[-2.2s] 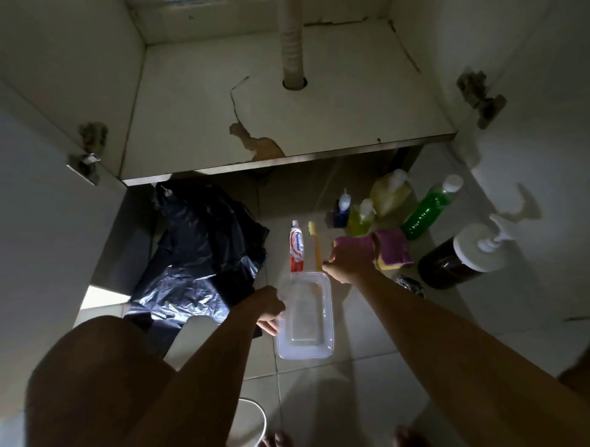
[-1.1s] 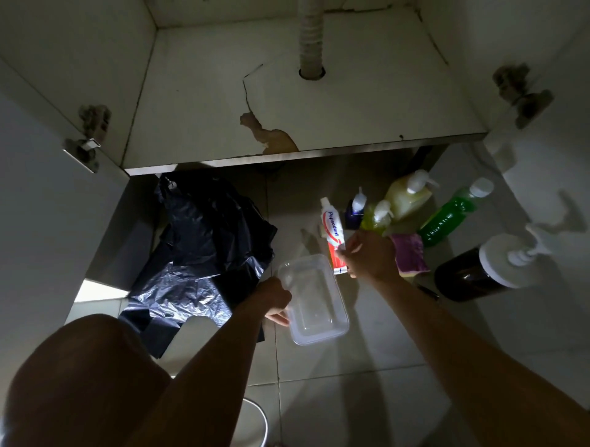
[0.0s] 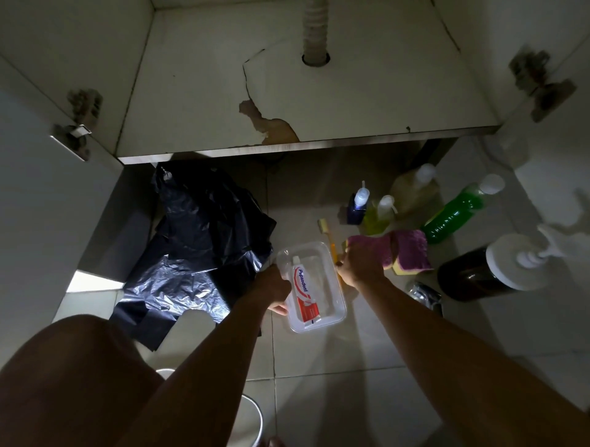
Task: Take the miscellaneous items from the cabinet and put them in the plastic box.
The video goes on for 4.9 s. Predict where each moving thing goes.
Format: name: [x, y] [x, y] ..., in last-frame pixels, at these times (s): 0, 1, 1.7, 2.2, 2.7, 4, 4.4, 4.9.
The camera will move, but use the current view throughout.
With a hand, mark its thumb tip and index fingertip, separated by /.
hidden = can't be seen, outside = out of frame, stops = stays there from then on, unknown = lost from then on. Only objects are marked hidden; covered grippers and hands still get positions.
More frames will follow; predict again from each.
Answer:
clear plastic box: [312, 287] [318, 282] [332, 281] [331, 289] [331, 283] hidden hidden hidden
red and white toothpaste tube: [304, 290] [316, 286] [324, 284] [324, 289] [328, 297] hidden hidden hidden
yellow toothbrush: [332, 249] [338, 292] [346, 293] [346, 305] [347, 295] hidden hidden hidden
chrome bidet sprayer head: [425, 297] [425, 297] [417, 298] [341, 269] [321, 285] hidden hidden hidden
left hand: [288, 286]/[293, 277] [304, 275]/[306, 274] [309, 275]/[311, 270] [309, 275]/[311, 272] [306, 272]/[304, 267] unknown
right hand: [337, 260]/[347, 254] [331, 304]/[343, 308] [424, 308]/[424, 297] [332, 266]/[342, 256] [349, 275]/[358, 261] unknown

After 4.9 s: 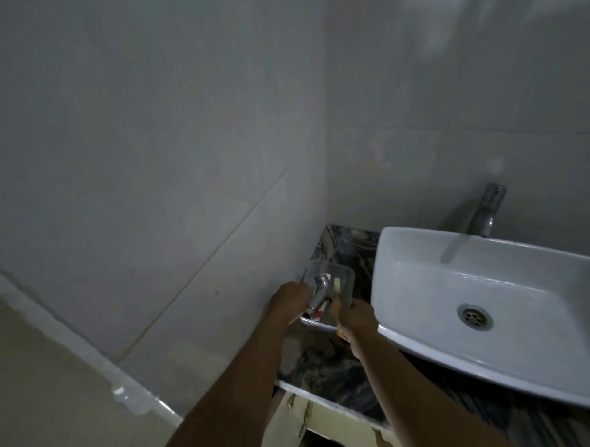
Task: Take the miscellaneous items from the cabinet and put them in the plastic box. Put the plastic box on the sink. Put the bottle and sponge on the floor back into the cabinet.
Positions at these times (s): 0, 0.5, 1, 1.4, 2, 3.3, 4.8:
clear plastic box: [326, 295] [329, 267] [326, 271] [324, 274] [324, 281] hidden hidden
red and white toothpaste tube: [320, 310] [322, 273] [320, 277] [318, 278] hidden hidden hidden
yellow toothbrush: [336, 304] [340, 269] [335, 279] [331, 279] [331, 287] hidden hidden
chrome bidet sprayer head: [319, 293] [324, 260] [321, 262] [318, 266] [319, 277] hidden hidden
left hand: [299, 294]/[295, 291] [313, 261]/[312, 268] [315, 272]/[313, 273] [305, 280]/[305, 279] [317, 282]/[320, 278] outside outside
right hand: [334, 293]/[335, 311] [336, 269]/[340, 278] [334, 285]/[335, 285] [333, 284]/[328, 284] [361, 297]/[351, 289] outside outside

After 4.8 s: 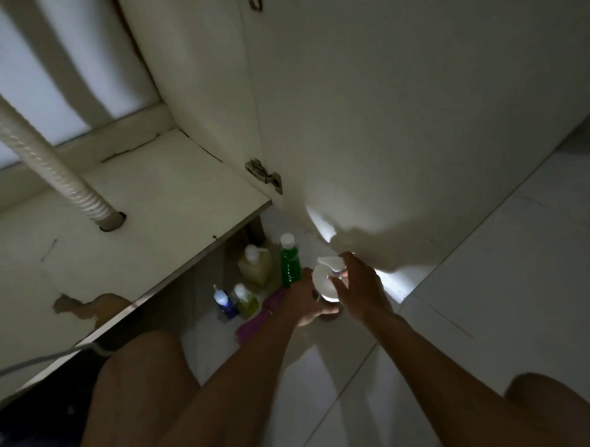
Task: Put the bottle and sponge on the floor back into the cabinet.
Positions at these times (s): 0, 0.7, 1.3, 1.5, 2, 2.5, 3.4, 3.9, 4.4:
large pump bottle of dark liquid: [328, 284] [240, 195] [180, 150] [180, 139] [177, 128] [177, 124] [172, 117] stops
left hand: [341, 313]/[323, 278] [258, 202]/[232, 156] [186, 151]/[166, 119] [190, 145]/[167, 117] [184, 131]/[156, 107] [171, 120]/[150, 108] [254, 224]/[251, 219] [266, 277]/[251, 253] [265, 269]/[252, 257]
right hand: [330, 278]/[336, 265] [225, 131]/[226, 93] [149, 98]/[155, 77] [155, 102]/[162, 87] [160, 95]/[151, 65] [194, 132]/[181, 110] [274, 231]/[268, 213] [286, 264]/[287, 237] [286, 258]/[288, 238]

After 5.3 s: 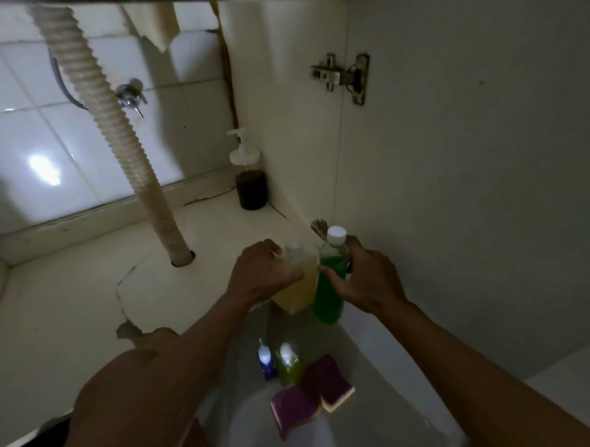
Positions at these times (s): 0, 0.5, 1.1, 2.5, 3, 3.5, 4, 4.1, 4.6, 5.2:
pale yellow pump bottle: [295, 281] [252, 206] [262, 198] stops
green bottle with white cap: [331, 278] [282, 205] [276, 200] stops
small blue pump bottle: [266, 362] [266, 362] [266, 362] [266, 362] [268, 360] [288, 323] [271, 234] [274, 234] [282, 226] [284, 220]
small yellow-green pump bottle: [288, 364] [288, 364] [288, 364] [288, 364] [290, 363] [314, 306] [298, 246] [298, 244] [301, 237] [300, 234]
left hand: [305, 269]/[282, 255] [256, 207]/[237, 191] [266, 196]/[252, 181] [256, 374]/[248, 363] [268, 381]/[268, 352] [284, 335]/[282, 315] [265, 239]/[261, 230] [270, 240]/[262, 234] [281, 238]/[276, 232] [284, 235]/[278, 238]
right hand: [320, 268]/[338, 234] [269, 191]/[288, 170] [264, 185]/[282, 169] [296, 350]/[291, 317] [291, 366]/[283, 338] [306, 315]/[316, 294] [291, 249]/[309, 228] [290, 247]/[308, 231] [293, 239]/[301, 240] [294, 242]/[311, 235]

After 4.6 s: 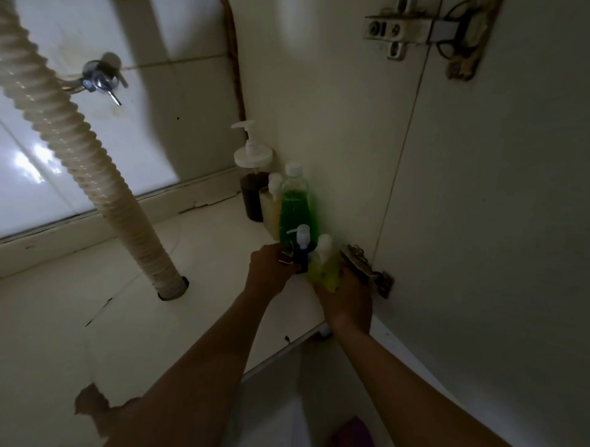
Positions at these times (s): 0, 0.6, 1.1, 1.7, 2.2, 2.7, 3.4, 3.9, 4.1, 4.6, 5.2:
small blue pump bottle: [301, 251] [303, 243] [307, 235] stops
small yellow-green pump bottle: [324, 265] [323, 260] [323, 260] [323, 249] stops
purple and yellow sponge: outside outside outside outside outside outside [244, 306] [254, 298] [251, 301] [250, 302] [253, 297]
purple and yellow sponge: [351, 434] [351, 434] [351, 434] [351, 434] [346, 434] [336, 410] [289, 283] [244, 276] [244, 281] [242, 282] [247, 280]
left hand: [300, 266]/[292, 257] [303, 261]/[295, 264] [296, 267]/[289, 252] [315, 407]/[313, 393] outside outside/[290, 437] [251, 326]/[233, 277] [257, 309]/[211, 260] [256, 311]/[209, 262] [254, 310]/[210, 263] [188, 323]/[164, 277]
right hand: [316, 270]/[325, 268] [316, 272]/[337, 261] [313, 283]/[334, 266] [361, 399]/[357, 370] outside/[356, 443] outside/[351, 411] [297, 319]/[285, 277] [267, 285]/[241, 264] [266, 293]/[241, 272] [265, 287]/[245, 275] [275, 275]/[241, 242]

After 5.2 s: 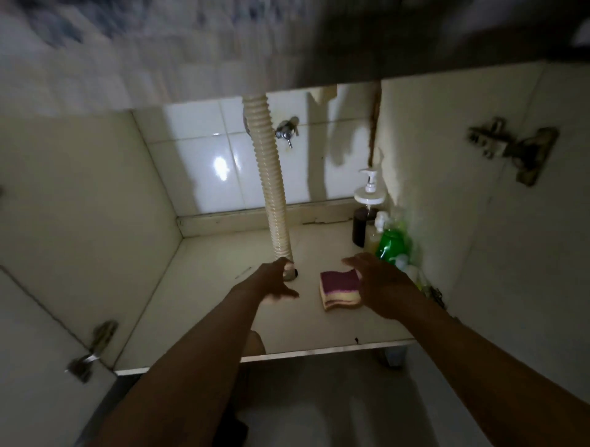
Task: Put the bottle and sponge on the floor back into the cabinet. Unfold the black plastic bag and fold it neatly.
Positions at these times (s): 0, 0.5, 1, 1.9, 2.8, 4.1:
black plastic bag: [230, 424] [230, 424] [230, 424] outside outside [274, 319]
left hand: [299, 295]/[292, 263] [204, 314]/[199, 297] outside outside outside/[103, 438] outside/[168, 436]
right hand: [360, 285]/[344, 256] [267, 341]/[257, 326] outside outside [163, 421]/[153, 442] [251, 294]/[244, 309]

